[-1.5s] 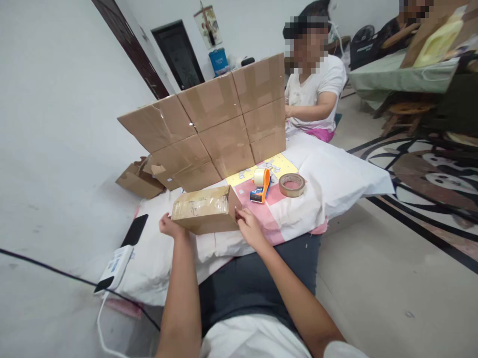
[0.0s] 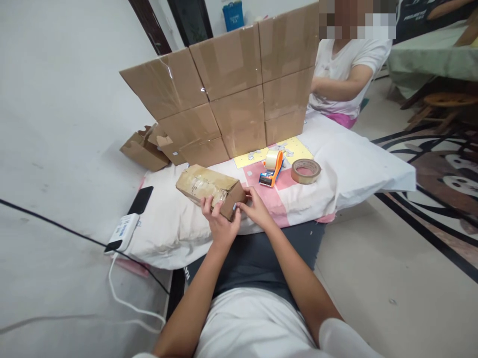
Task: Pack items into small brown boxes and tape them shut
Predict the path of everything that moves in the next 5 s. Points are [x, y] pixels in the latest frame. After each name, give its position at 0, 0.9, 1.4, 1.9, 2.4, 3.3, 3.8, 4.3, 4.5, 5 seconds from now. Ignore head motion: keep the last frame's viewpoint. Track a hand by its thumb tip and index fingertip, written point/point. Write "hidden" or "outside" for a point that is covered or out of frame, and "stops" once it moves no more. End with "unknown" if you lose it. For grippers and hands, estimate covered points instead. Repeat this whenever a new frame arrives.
small brown taped cardboard box: [211, 190] [211, 191] [214, 189] [214, 189] [273, 130] [343, 129] [338, 130] stops
left hand: [235, 209]/[223, 202] [231, 210]/[221, 202] [232, 210]/[219, 203] [232, 212]/[214, 202] [294, 160]/[287, 131] [331, 128]/[323, 113] [164, 157]/[167, 157] [159, 157]/[137, 163] stops
right hand: [237, 204]/[241, 193] [235, 204]/[235, 194] [235, 208]/[236, 192] [235, 208]/[234, 193] [301, 157]/[306, 144] [340, 138]/[359, 133] [205, 149]/[206, 150] [143, 162]/[151, 153] [150, 154]/[162, 147] [154, 156]/[165, 146]

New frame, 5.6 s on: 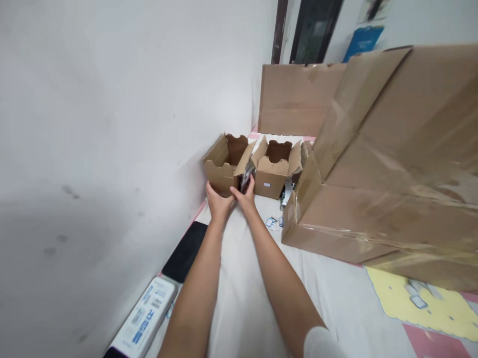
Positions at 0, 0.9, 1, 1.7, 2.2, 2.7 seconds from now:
small brown cardboard box with flaps: [227, 166] [229, 262] [279, 292] outside outside hidden
white printed snack packet: [247, 177] outside outside hidden outside hidden
left hand: [234, 192]/[209, 181] [210, 353]/[186, 280] outside/[215, 294] outside/[340, 290] outside/[336, 289] unknown
right hand: [232, 188]/[250, 175] outside outside unknown

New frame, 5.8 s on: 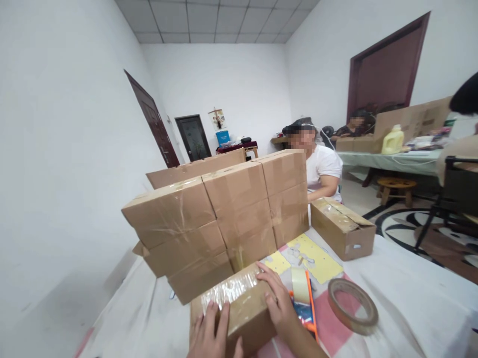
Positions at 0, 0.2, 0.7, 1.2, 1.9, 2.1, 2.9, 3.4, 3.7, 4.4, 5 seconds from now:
orange and blue tape dispenser: [303, 301] [303, 301] [303, 301] [303, 301] [303, 301] [303, 301] [303, 301] [303, 301] [303, 301] [303, 301] [313, 316]
right hand: [265, 292]/[256, 281] [264, 292]/[256, 279] [264, 294]/[256, 279] [268, 299]/[257, 280] [269, 298]/[257, 279] [269, 300]/[257, 279] [268, 299]/[258, 280] [269, 300]/[257, 279] [269, 300]/[257, 280] [293, 278]/[305, 254] [294, 283]/[295, 274]

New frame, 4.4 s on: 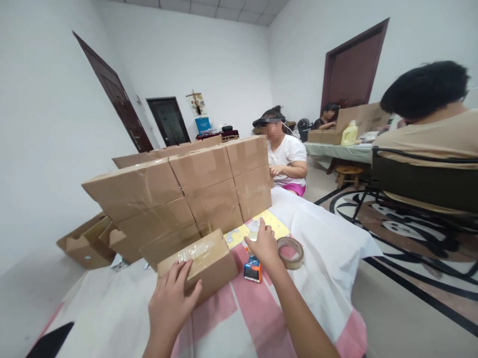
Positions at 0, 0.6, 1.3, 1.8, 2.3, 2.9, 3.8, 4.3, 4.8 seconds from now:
orange and blue tape dispenser: [254, 261] [261, 263] [256, 264] [260, 253] [249, 250] [247, 259] [262, 240] stops
left hand: [192, 278]/[189, 261] [195, 278]/[189, 261] [196, 270]/[192, 263] [265, 270]/[260, 267] [249, 256]/[248, 261] [246, 262]/[246, 268] [261, 277]/[262, 281] [260, 274]/[260, 284] [261, 275]/[260, 289]
right hand: [247, 238]/[259, 221] [248, 241]/[251, 236] [253, 242]/[249, 232] [260, 243]/[256, 222] [256, 232]/[253, 221] [248, 232]/[243, 245] [272, 219]/[269, 234] [272, 222]/[268, 237] [260, 227]/[260, 235]

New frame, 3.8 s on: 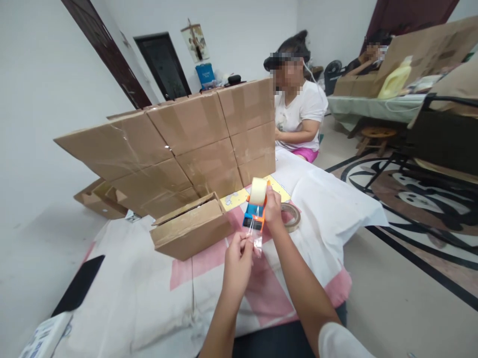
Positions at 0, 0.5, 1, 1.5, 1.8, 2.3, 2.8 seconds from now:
orange and blue tape dispenser: [256, 205] [256, 204] [254, 206] [251, 208] [250, 211] stops
strip of clear tape: [255, 240] [253, 245] [253, 245] [243, 244] [243, 245] [243, 248] [241, 249]
left hand: [251, 238]/[252, 242] [250, 236]/[249, 245] [251, 237]/[249, 249] [245, 237]/[244, 247] [244, 237]/[242, 247] [243, 241]/[242, 246] [241, 240]/[239, 240]
right hand: [269, 185]/[265, 199] [267, 187]/[263, 203] [254, 192]/[255, 200] [255, 195]/[254, 205] [256, 195]/[250, 202] [256, 195]/[253, 197] [255, 197]/[252, 205]

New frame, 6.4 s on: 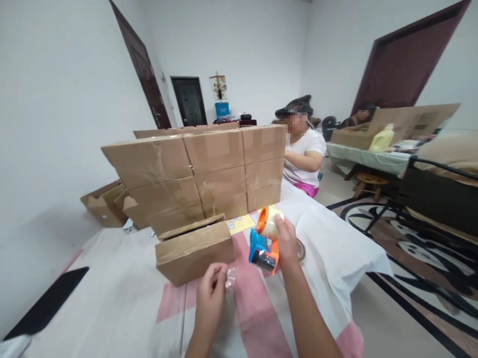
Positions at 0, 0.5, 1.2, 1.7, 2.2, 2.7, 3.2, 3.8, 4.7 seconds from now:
small brown cardboard box with flaps: [194, 251] [194, 251] [194, 251] [187, 248] [192, 247] [199, 243] [200, 242] [199, 244] [195, 246]
strip of clear tape: [230, 277] [206, 269] [195, 268] [159, 239] [158, 239] hidden hidden hidden hidden
small white and blue label sticker: hidden hidden hidden hidden hidden hidden hidden [260, 214] [256, 205]
left hand: [228, 265]/[227, 268] [202, 261]/[195, 251] [199, 276]/[196, 249] [164, 248]/[160, 227] [167, 255]/[157, 229] [166, 258]/[165, 249] [166, 259]/[169, 251] [167, 256]/[169, 249] [156, 254]/[162, 248]
right hand: [274, 211]/[266, 215] [247, 229]/[249, 226] [196, 268]/[190, 275] [159, 237]/[146, 222] [159, 234]/[151, 224] [166, 236]/[164, 216] [260, 204]/[262, 204] [262, 217]/[260, 216] [253, 203]/[258, 208]

